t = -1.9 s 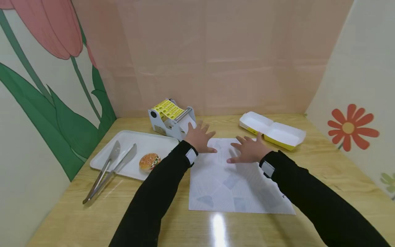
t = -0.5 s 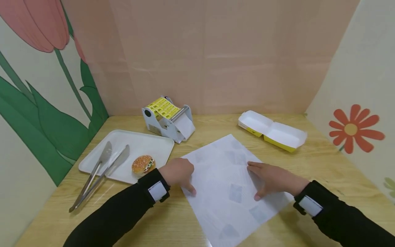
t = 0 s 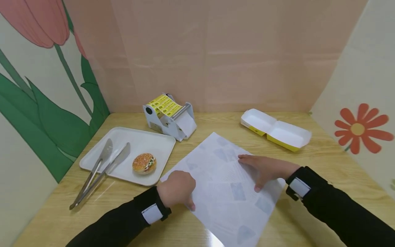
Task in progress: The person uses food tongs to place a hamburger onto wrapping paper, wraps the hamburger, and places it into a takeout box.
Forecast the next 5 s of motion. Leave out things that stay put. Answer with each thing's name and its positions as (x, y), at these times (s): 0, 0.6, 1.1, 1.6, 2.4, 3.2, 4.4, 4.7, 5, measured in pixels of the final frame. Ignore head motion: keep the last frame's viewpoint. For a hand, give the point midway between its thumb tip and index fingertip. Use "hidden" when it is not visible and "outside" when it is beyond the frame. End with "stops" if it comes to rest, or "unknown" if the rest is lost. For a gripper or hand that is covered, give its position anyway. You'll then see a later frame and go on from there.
metal food tongs: (101, 172) (101, 172) (101, 172) (104, 167) (109, 164) (108, 156) (114, 172) (119, 171) (122, 170)
left hand: (199, 204) (201, 200) (180, 164) (119, 159) (121, 166) (125, 159) (132, 170) (136, 172) (135, 172)
right hand: (255, 175) (249, 170) (254, 157) (262, 157) (259, 157) (259, 161) (259, 164) stops

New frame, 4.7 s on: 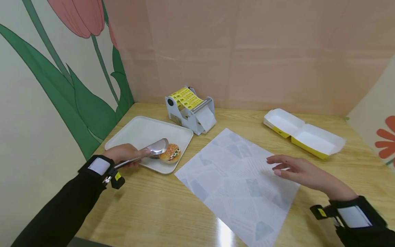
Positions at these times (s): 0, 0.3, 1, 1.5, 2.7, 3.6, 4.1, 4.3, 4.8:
metal food tongs: (139, 157) (142, 156) (142, 153) (160, 145) (217, 159) (218, 156) (183, 142) (163, 144) (134, 149)
sesame-bun hamburger: (170, 153) (170, 154) (171, 152) (188, 146) (245, 172) stops
left hand: (154, 160) (153, 160) (154, 157) (170, 151) (225, 167) (226, 164) (197, 149) (175, 149) (147, 153)
right hand: (280, 167) (283, 167) (282, 167) (287, 169) (293, 175) (290, 176) (290, 176) (286, 174) (284, 174)

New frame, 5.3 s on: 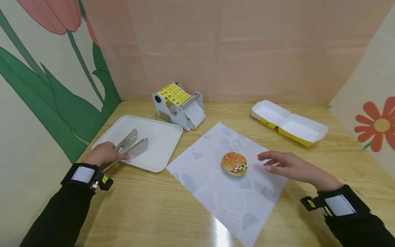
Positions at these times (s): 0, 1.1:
left hand: (133, 157) (203, 134)
right hand: (271, 163) (259, 139)

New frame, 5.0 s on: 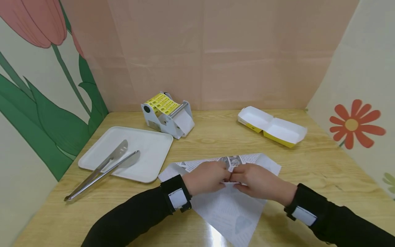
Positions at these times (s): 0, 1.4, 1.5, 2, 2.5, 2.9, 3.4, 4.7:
left hand: (235, 185) (242, 174) stops
right hand: (241, 185) (243, 190) (243, 191) (243, 193) (244, 193) (251, 213) (261, 223) (258, 198)

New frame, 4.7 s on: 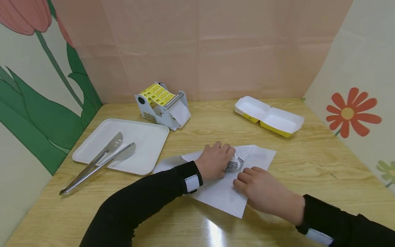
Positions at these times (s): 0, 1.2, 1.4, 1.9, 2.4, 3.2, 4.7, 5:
newsprint-patterned wrapping paper: (225, 183) (217, 172) (216, 172) (214, 173) (211, 171) (216, 168) stops
left hand: (238, 163) (237, 164) (235, 164) (225, 164) (221, 146) (220, 150) (214, 156) (214, 153)
right hand: (254, 188) (244, 167) (243, 166) (234, 163) (233, 163) (235, 161) (234, 156) (231, 154)

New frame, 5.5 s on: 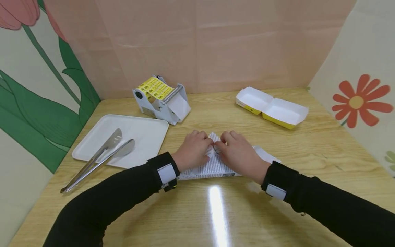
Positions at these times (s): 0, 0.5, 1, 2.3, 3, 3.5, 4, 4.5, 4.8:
newsprint-patterned wrapping paper: (214, 164) (216, 164) (217, 165) (218, 171) (218, 172) (215, 170) (216, 163) (215, 154) (213, 155)
left hand: (221, 153) (222, 163) (226, 162) (233, 166) (229, 169) (226, 162) (227, 154) (223, 152) (220, 147)
right hand: (228, 149) (229, 151) (227, 158) (228, 164) (230, 163) (231, 163) (231, 162) (228, 152) (231, 149)

